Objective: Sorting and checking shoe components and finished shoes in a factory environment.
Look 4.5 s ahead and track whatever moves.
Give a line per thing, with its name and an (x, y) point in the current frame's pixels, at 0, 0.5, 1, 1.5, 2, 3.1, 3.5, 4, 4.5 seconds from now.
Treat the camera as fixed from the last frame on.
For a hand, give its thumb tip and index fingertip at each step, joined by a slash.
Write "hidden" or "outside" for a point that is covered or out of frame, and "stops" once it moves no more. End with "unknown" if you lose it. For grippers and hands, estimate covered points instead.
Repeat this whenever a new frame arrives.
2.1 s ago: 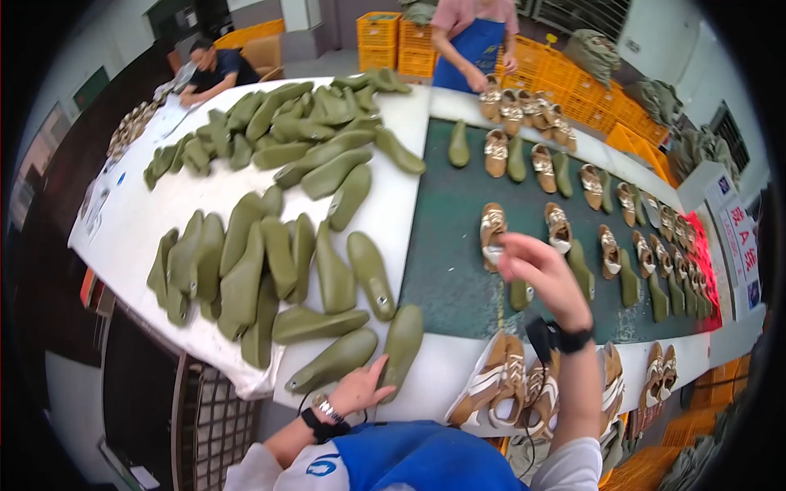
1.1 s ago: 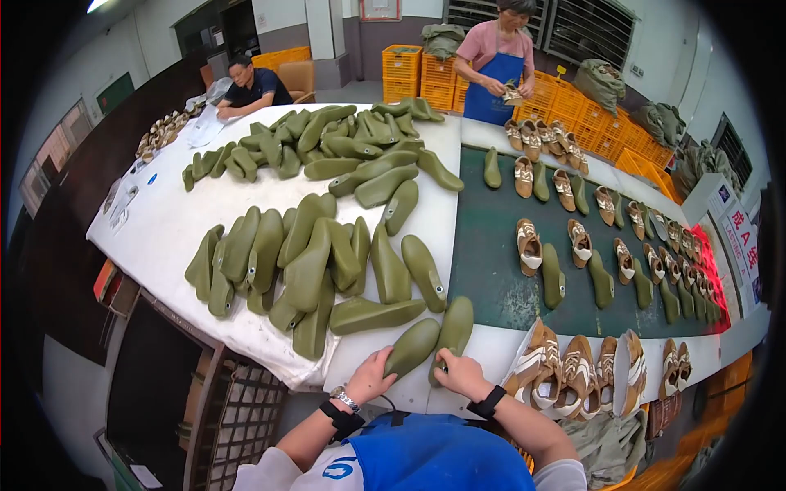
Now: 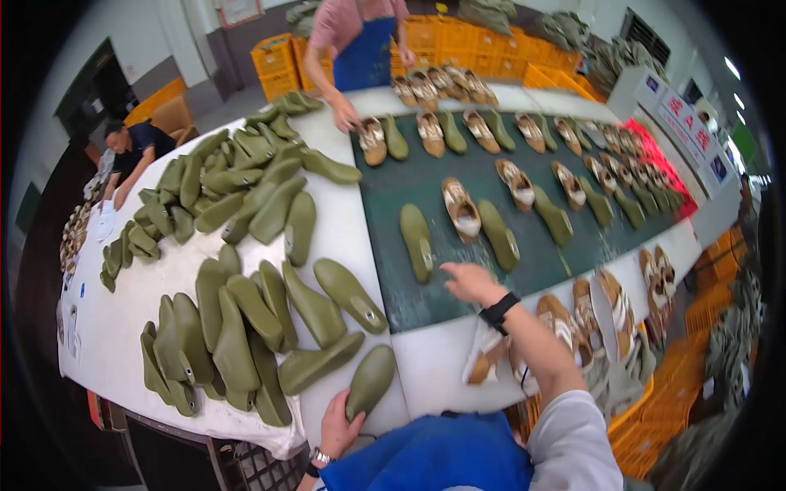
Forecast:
green shoe last: (370, 382) (378, 369) (367, 382) (367, 382) (367, 382) (380, 364) (373, 364) (372, 371) (388, 348)
green shoe last: (349, 295) (349, 295) (349, 295) (349, 295) (349, 295) (349, 295) (338, 291) (381, 297) (426, 347)
brown sneaker with white stripes: (488, 356) (471, 349) (484, 357) (477, 358) (463, 384) (404, 221) (407, 232) stops
left hand: (363, 415)/(347, 391) (393, 393)/(383, 363) (443, 371)/(438, 344) (434, 368)/(431, 348) (444, 387)/(445, 369) (378, 390)/(372, 371) (370, 388)/(364, 367) (359, 402)/(347, 375) (401, 384)/(378, 347)
right hand: (449, 281)/(443, 267) (457, 381)/(462, 350) (468, 374)/(471, 353) (485, 362)/(488, 345) (440, 417)/(432, 405) (407, 253)/(407, 242) (354, 312)/(357, 287) (393, 319)/(393, 295) (419, 385)/(427, 351)

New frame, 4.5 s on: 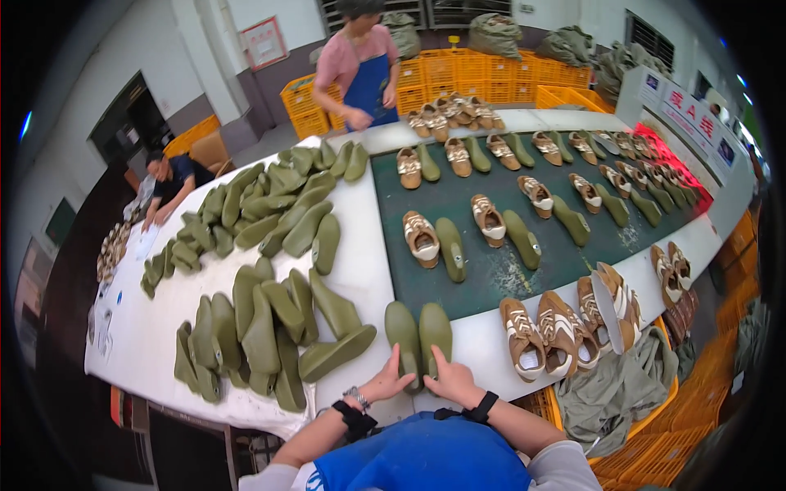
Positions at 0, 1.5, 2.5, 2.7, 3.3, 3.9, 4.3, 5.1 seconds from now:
green shoe last: (435, 338) (438, 321) stops
green shoe last: (334, 306) (328, 293) (343, 332) stops
green shoe last: (302, 303) (302, 303) (278, 298) (283, 303) (328, 324) stops
left hand: (414, 377)/(395, 343) (365, 312)/(339, 292) (305, 317)/(290, 301) (285, 304)/(277, 297) (331, 333)/(324, 326) (340, 317)/(313, 311) (436, 341)/(432, 331) (216, 241)/(219, 230)
right hand: (430, 378)/(439, 347) (405, 361)/(414, 340) (403, 360)/(411, 341) unknown

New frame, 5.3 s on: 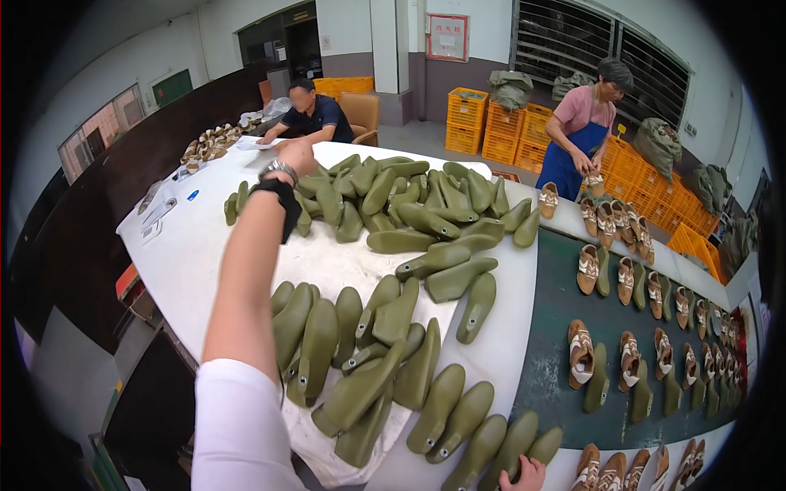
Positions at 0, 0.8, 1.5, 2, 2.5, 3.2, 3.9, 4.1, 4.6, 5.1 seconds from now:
green shoe last: (544, 447) (544, 447) (544, 447) (544, 447) (544, 447) (544, 447) (544, 447) (544, 447) (533, 461) (560, 390)
green shoe last: (349, 222) (343, 230) (495, 344) (492, 337) stops
green shoe last: (378, 222) (378, 222) (378, 222) (378, 222) (382, 233) (347, 259) (457, 414) (443, 403) (453, 396) (453, 396)
left hand: (320, 169)/(316, 162) (349, 256)/(328, 237) (477, 337)/(484, 348) (435, 263)/(434, 254) (386, 233)/(367, 228) (336, 254)/(343, 265) (431, 420)/(450, 426) (409, 426)/(432, 442) (466, 443)/(466, 426) (457, 442)/(461, 429)
right hand: (505, 474)/(524, 457) (505, 489)/(525, 472) (498, 472)/(519, 459) (503, 473)/(523, 458) (507, 486)/(528, 470) (504, 467)/(524, 454) (496, 453)/(516, 443) (493, 452)/(514, 441) (499, 474)/(526, 456) (560, 393)/(571, 378)

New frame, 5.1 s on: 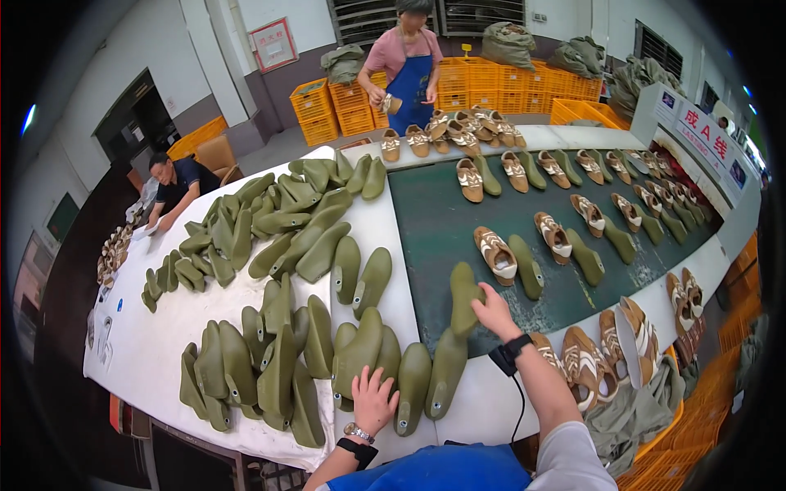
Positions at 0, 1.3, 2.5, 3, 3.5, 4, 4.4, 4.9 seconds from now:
green shoe last: (464, 300) (482, 315) stops
brown sneaker with white stripes: (547, 357) (524, 372) (462, 386) (463, 394) (466, 399) (466, 393) (458, 397) (454, 402)
left hand: (399, 393)/(393, 380) (428, 417)/(428, 397) (451, 420)/(447, 414) (441, 427)/(443, 414) (439, 425)/(442, 410) (447, 434)/(468, 420) (445, 430)/(459, 423) (433, 424)/(431, 401)
right hand: (477, 302)/(483, 283) (515, 409)/(522, 403) (477, 414)/(471, 405) (471, 434)/(463, 435) (473, 433)/(474, 431) (478, 426)/(490, 424) (478, 423)/(491, 424) (473, 425)/(479, 410)

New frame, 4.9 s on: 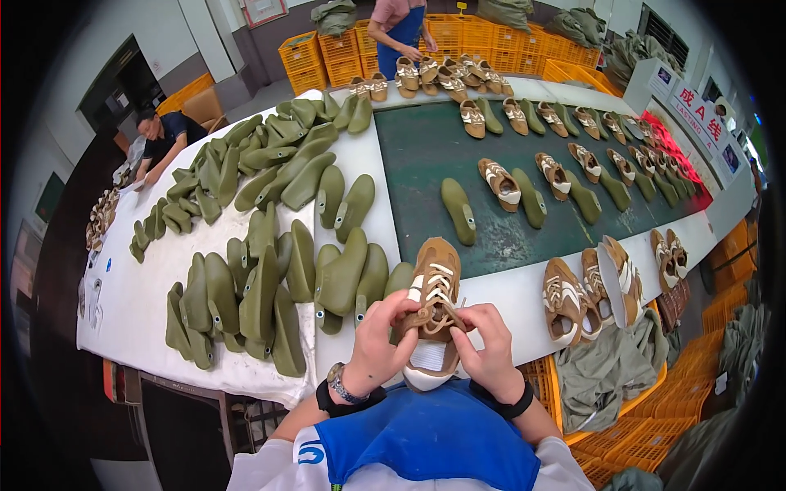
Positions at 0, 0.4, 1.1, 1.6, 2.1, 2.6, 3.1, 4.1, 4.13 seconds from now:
green shoe last: (441, 273) (441, 273) (441, 273) (441, 273) (441, 273) (441, 273) (406, 258) (422, 303) (421, 304)
green shoe last: (458, 211) (458, 211) (458, 211) (458, 211) (458, 211) (464, 191) (471, 207) stops
green shoe last: (344, 273) (344, 273) (344, 273) (344, 273) (344, 273) (344, 273) (344, 273) (345, 290) (345, 290)
brown sneaker with white stripes: (434, 307) (431, 305) (428, 310) (420, 245) (440, 187) (433, 189) stops
left hand: (412, 329)/(408, 296) (421, 336)/(419, 305) (412, 325)/(401, 293) (407, 307)/(397, 275) (383, 335)/(379, 315) (381, 329)/(378, 316) (394, 337)/(385, 317) (363, 315)/(362, 302) (366, 320)/(365, 305)
right hand: (453, 331)/(459, 311) (439, 330)/(444, 321) (454, 323)/(464, 299) (439, 297)/(438, 282) (438, 215)/(435, 209) (464, 226)/(469, 211) (429, 285)/(428, 266) (427, 308)/(419, 289) (427, 309)/(419, 290)

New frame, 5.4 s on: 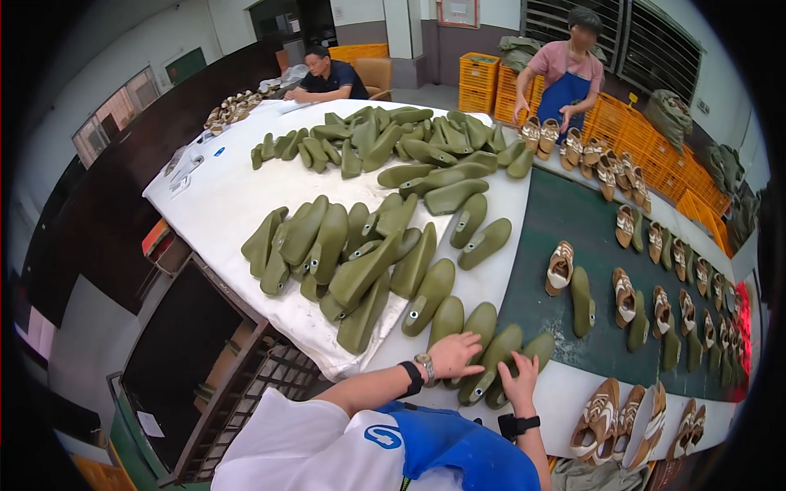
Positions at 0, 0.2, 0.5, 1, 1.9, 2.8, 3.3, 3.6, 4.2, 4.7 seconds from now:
green shoe last: (528, 361) (524, 364) (525, 363) (521, 366) (506, 382) stops
green shoe last: (476, 331) (468, 343) (468, 341) (470, 347) (491, 350) stops
green shoe last: (446, 325) (435, 336) (438, 332) (443, 335) (476, 334) stops
bunch of brown sneakers: (539, 135) (539, 135) (539, 135) (539, 135) (490, 203) (538, 421) (535, 390) (533, 392) (513, 378) (526, 381)
left hand: (480, 368)/(477, 348) (472, 375)/(466, 362) (473, 370)/(467, 359) (467, 366)/(471, 348) (483, 209)/(485, 205) (559, 370)/(558, 367) (530, 381)/(546, 345) (536, 410)/(570, 384) (529, 406)/(556, 387) (536, 385)/(558, 363)
right hand: (500, 368)/(511, 356) (496, 370)/(507, 361) (503, 368)/(508, 364) (502, 365)/(515, 351) (522, 209)/(521, 209) (588, 456)/(586, 433) (569, 373)/(575, 347) (576, 375)/(583, 371) (566, 366)/(578, 359) (572, 425)/(585, 415)

